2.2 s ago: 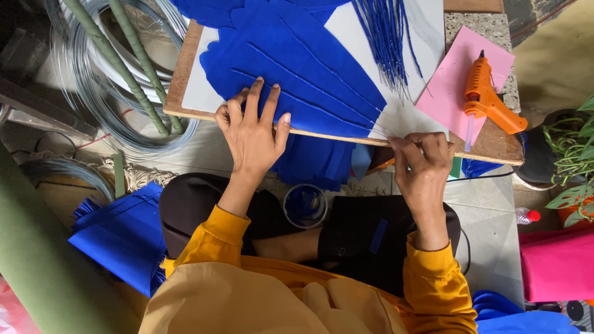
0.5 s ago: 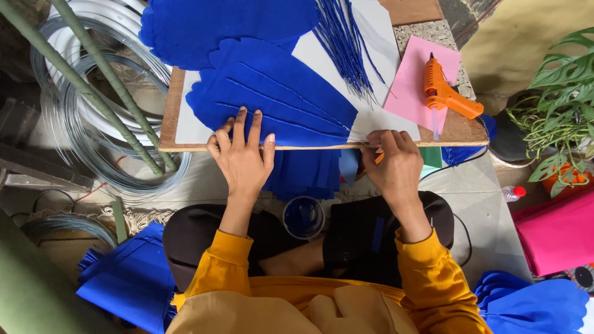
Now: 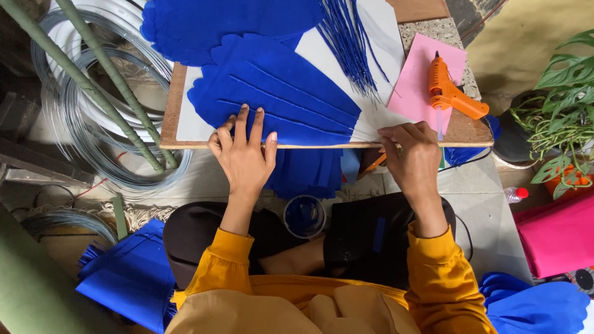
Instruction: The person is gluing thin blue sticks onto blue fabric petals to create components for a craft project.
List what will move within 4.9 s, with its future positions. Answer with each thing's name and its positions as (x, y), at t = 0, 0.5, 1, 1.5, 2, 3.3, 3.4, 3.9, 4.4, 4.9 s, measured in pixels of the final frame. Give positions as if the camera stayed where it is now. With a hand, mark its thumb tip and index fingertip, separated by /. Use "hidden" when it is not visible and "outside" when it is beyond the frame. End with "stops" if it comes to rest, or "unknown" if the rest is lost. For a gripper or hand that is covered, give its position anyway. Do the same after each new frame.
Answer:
right hand: (383, 138)/(382, 135) (387, 133)/(381, 131) (389, 128)/(379, 125) (379, 128)/(369, 123) (381, 127)/(372, 122) (312, 115)/(301, 111) (307, 124)/(295, 120) (301, 126)/(289, 127) (299, 128)/(299, 126) (299, 126)/(292, 127)

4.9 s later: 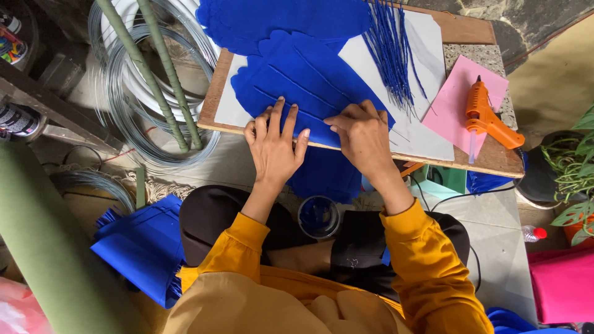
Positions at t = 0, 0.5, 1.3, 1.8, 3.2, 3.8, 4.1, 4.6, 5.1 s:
left hand: (308, 128)/(296, 107) (309, 128)/(296, 106) (309, 126)/(297, 106) (320, 117)/(296, 108) (328, 115)/(293, 107) stops
right hand: (335, 126)/(328, 125) (334, 125)/(324, 123) (394, 153)/(392, 148) (405, 150)/(389, 148) (370, 125)/(361, 121) (369, 123)/(363, 117) (375, 113)/(371, 108) (372, 111)/(371, 105) (407, 108)/(399, 103)

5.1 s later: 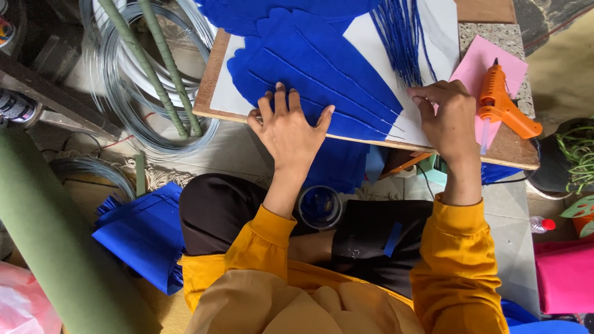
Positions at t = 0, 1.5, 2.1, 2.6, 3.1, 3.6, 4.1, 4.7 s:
right hand: (416, 96)/(408, 90) (408, 117)/(407, 111) (411, 111)/(409, 107) (406, 113)/(403, 110) (410, 118)/(408, 113) (436, 136)/(416, 124) (434, 139)/(414, 123) (432, 139)/(411, 123)

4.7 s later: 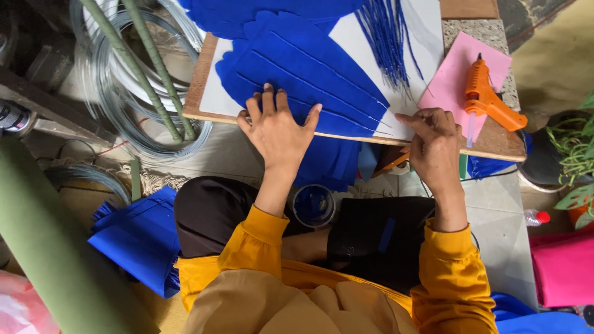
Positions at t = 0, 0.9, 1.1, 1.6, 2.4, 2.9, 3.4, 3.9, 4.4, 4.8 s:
left hand: (317, 106)/(281, 95) (318, 103)/(282, 94) (316, 103)/(281, 95) (316, 103)/(281, 95) (315, 104)/(281, 94) (313, 108)/(282, 97) (309, 109)/(285, 93) (305, 114)/(285, 95) (299, 119)/(280, 98) (298, 119)/(279, 97)
right hand: (418, 134)/(398, 119) (375, 97)/(372, 88) (372, 94)/(369, 89) (369, 93)/(366, 89) (431, 152)/(426, 145) (390, 204)/(388, 199) (368, 209)/(365, 203) (427, 232)/(429, 229) (518, 307)/(532, 308) (503, 297)/(519, 298)

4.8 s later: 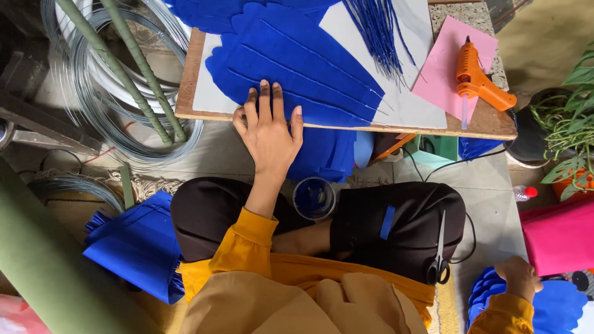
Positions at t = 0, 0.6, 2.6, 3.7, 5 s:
right hand: (500, 268)/(515, 268) (480, 179)/(487, 163) (365, 154)/(374, 124) (366, 146)/(380, 118) (373, 137)/(372, 106)

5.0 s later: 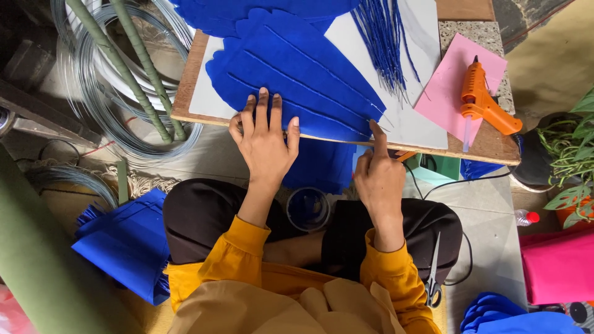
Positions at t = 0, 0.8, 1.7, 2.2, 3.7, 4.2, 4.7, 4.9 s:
clear plastic jar with blue scraps: (307, 209) (307, 209) (307, 209) (307, 209) (394, 230) (325, 214) (312, 209) (309, 214)
left hand: (296, 117)/(279, 97) (295, 117)/(277, 98) (296, 117)/(279, 97) (301, 119)/(284, 97) (295, 124)/(280, 101) (295, 125)/(278, 102) stops
right hand: (370, 155)/(371, 124) (378, 108)/(372, 101) (365, 154)/(362, 142) outside/(578, 232) (418, 273)/(395, 264) (342, 240)/(326, 236) (330, 234)/(315, 231) (327, 238)/(312, 233)

